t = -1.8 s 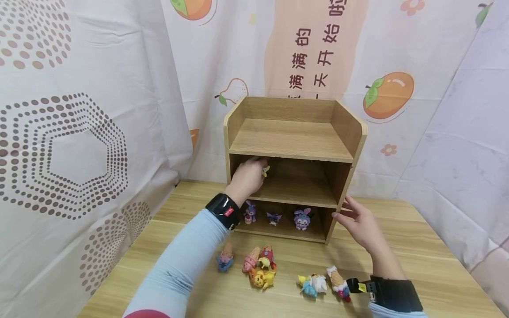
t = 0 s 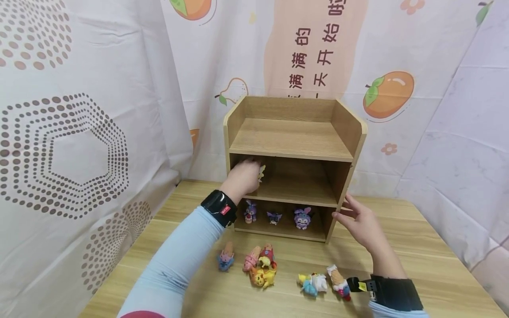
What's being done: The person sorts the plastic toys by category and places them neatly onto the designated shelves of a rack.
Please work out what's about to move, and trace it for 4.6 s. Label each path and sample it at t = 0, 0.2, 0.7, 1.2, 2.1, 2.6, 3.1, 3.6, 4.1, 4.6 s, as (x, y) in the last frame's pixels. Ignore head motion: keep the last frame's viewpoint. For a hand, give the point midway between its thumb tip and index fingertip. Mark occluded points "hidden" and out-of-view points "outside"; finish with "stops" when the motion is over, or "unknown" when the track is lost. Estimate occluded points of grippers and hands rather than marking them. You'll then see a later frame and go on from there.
left hand: (260, 176) (260, 177) (260, 178) (261, 176) (265, 172) (265, 186) (261, 203) (264, 230) (265, 255) (260, 279)

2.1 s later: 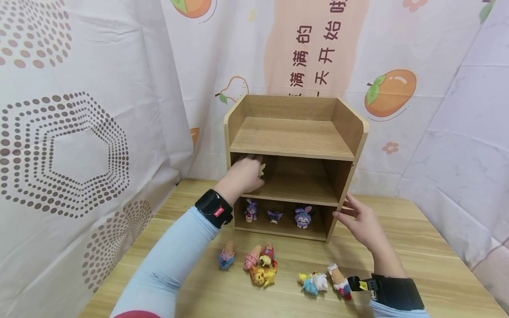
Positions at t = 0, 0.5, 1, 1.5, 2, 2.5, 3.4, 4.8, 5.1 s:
Pikachu figure with orange hood: (262, 276) (262, 276) (262, 276) (262, 276) (262, 276) (262, 276) (265, 278) (269, 233) (272, 220)
left hand: (266, 171) (266, 185) (262, 202) (265, 229) (266, 254) (261, 278) (260, 282) (274, 239) (277, 225)

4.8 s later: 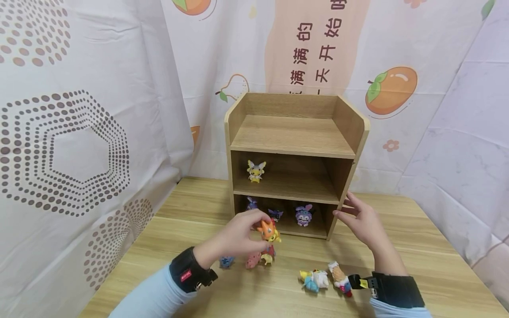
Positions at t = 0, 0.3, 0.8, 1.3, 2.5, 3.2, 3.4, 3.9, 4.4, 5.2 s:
Pikachu figure with orange hood: (270, 231) (273, 219) (280, 201) (286, 188) (284, 170) (282, 173) stops
left hand: (275, 237) (278, 223) (285, 204) (291, 192) (289, 171) (286, 175) (287, 175) (288, 175) (291, 166) (273, 177)
right hand: (345, 201) (346, 202) (346, 202) (345, 201) (345, 201) (346, 202) (346, 202) (347, 202) (346, 201) (366, 188)

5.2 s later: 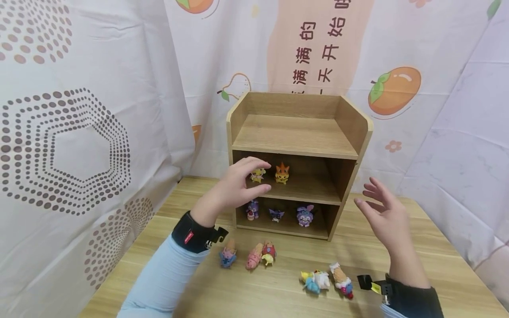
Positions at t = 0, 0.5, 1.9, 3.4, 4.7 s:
Pikachu figure with white hood and blue cape: (316, 281) (316, 281) (316, 281) (314, 280) (317, 255)
left hand: (275, 178) (240, 166) (239, 176) (238, 180) (238, 181)
right hand: (369, 189) (365, 195) (321, 257) (323, 284) (322, 254)

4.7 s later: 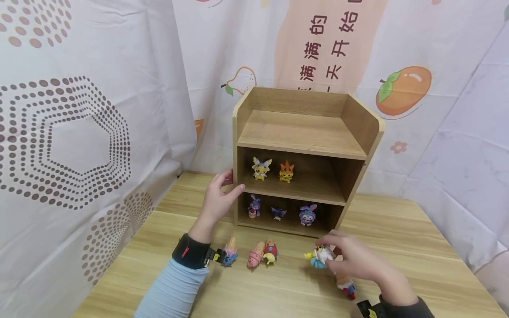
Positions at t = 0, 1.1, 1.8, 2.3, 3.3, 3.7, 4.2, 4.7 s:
Pikachu figure with white hood and blue cape: (321, 256) (327, 226) (324, 196) (321, 186) (314, 181) stops
right hand: (327, 256) (338, 228) (334, 197) (330, 184) (321, 177) (321, 175) (330, 171) (324, 175)

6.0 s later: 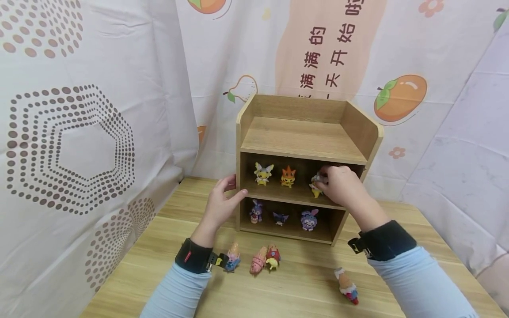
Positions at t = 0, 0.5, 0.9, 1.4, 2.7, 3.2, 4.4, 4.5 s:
right hand: (325, 180) (326, 177) (324, 179) (323, 178) (338, 197) (348, 219) (352, 274) (352, 279)

